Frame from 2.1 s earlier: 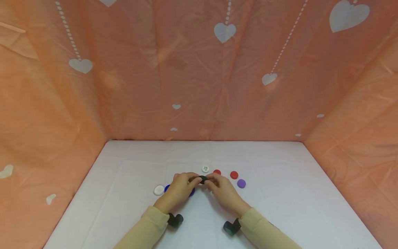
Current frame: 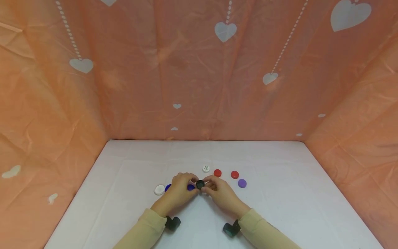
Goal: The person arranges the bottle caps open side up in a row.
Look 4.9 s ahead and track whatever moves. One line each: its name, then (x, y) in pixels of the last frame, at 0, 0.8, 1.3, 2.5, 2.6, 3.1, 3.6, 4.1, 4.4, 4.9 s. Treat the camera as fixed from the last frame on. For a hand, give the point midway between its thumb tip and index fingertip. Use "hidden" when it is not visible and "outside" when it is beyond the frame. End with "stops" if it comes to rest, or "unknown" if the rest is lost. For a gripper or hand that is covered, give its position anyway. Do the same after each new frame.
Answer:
small white printed bottle cap: (206, 169) (206, 169) (206, 169) (206, 169) (206, 169) (205, 170) (206, 168) (206, 176) stops
left hand: (197, 187) (196, 191) (196, 192) (201, 171) (201, 172) (201, 172) (202, 171) (202, 179) stops
right hand: (199, 186) (199, 191) (199, 191) (206, 170) (205, 171) (204, 171) (204, 171) (205, 178) stops

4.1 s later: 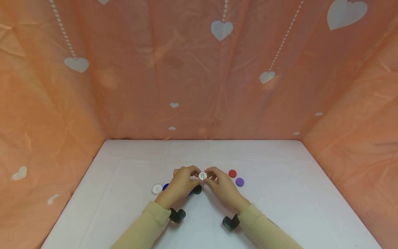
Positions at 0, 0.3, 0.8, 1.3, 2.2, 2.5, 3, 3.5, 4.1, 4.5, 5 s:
small white printed bottle cap: (203, 176) (202, 176) (202, 175) (202, 174) (203, 176) (203, 176) (204, 175) (206, 182) (206, 188) stops
left hand: (200, 178) (200, 179) (199, 177) (200, 175) (198, 173) (198, 173) (200, 177) (203, 185) (203, 190) stops
right hand: (202, 177) (202, 177) (201, 176) (202, 175) (203, 175) (202, 176) (203, 177) (205, 185) (204, 190) stops

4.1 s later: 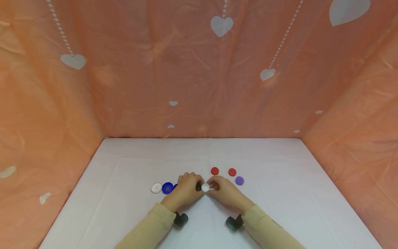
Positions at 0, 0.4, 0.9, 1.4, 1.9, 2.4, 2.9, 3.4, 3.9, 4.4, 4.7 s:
left hand: (202, 189) (202, 190) (202, 190) (202, 190) (205, 175) (211, 172) (210, 175) (209, 174) (206, 175) (209, 171) (209, 168)
right hand: (204, 189) (204, 190) (204, 190) (204, 189) (215, 176) (216, 171) (214, 173) (212, 172) (211, 174) (212, 172) (211, 169)

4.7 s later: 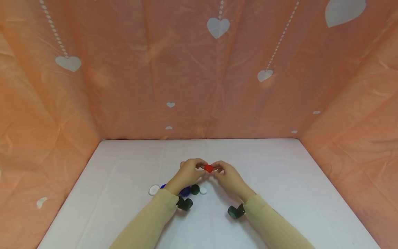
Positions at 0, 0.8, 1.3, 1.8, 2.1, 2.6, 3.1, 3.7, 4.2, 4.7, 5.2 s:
red bottle cap: (208, 168) (207, 172) (209, 170) (209, 171) (209, 171) (208, 171) (208, 173) (208, 173) (211, 179) (213, 186) (212, 188)
left hand: (207, 169) (205, 174) (205, 172) (205, 172) (204, 171) (204, 170) (204, 171) (205, 176) (207, 182) (209, 189) (209, 190)
right hand: (209, 171) (208, 174) (209, 172) (209, 172) (209, 171) (208, 172) (208, 174) (208, 175) (209, 182) (211, 190) (212, 191)

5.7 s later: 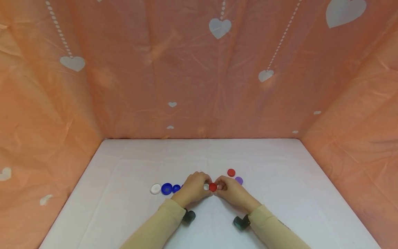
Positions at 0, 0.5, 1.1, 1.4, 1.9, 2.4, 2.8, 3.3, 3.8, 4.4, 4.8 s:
left hand: (210, 189) (211, 190) (237, 188) (239, 189) (237, 190) (237, 189) (237, 189) (236, 190) (236, 189) (231, 180) (230, 179)
right hand: (213, 190) (214, 190) (243, 181) (243, 181) (241, 185) (240, 186) (240, 186) (240, 187) (238, 187) (235, 181) (233, 180)

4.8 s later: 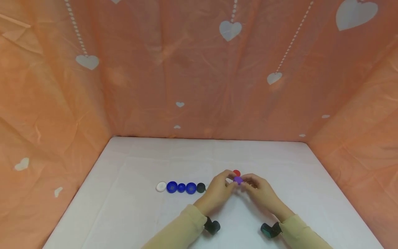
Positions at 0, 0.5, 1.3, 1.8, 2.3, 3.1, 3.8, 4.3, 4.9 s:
purple bottle cap: (238, 180) (239, 180) (237, 180) (235, 179) (229, 180) (227, 186) stops
left hand: (235, 180) (234, 179) (232, 178) (230, 177) (225, 182) (223, 188) (222, 190) (224, 185) (233, 176)
right hand: (238, 182) (238, 180) (237, 180) (235, 179) (229, 180) (226, 188) (225, 189) (230, 187) (242, 176)

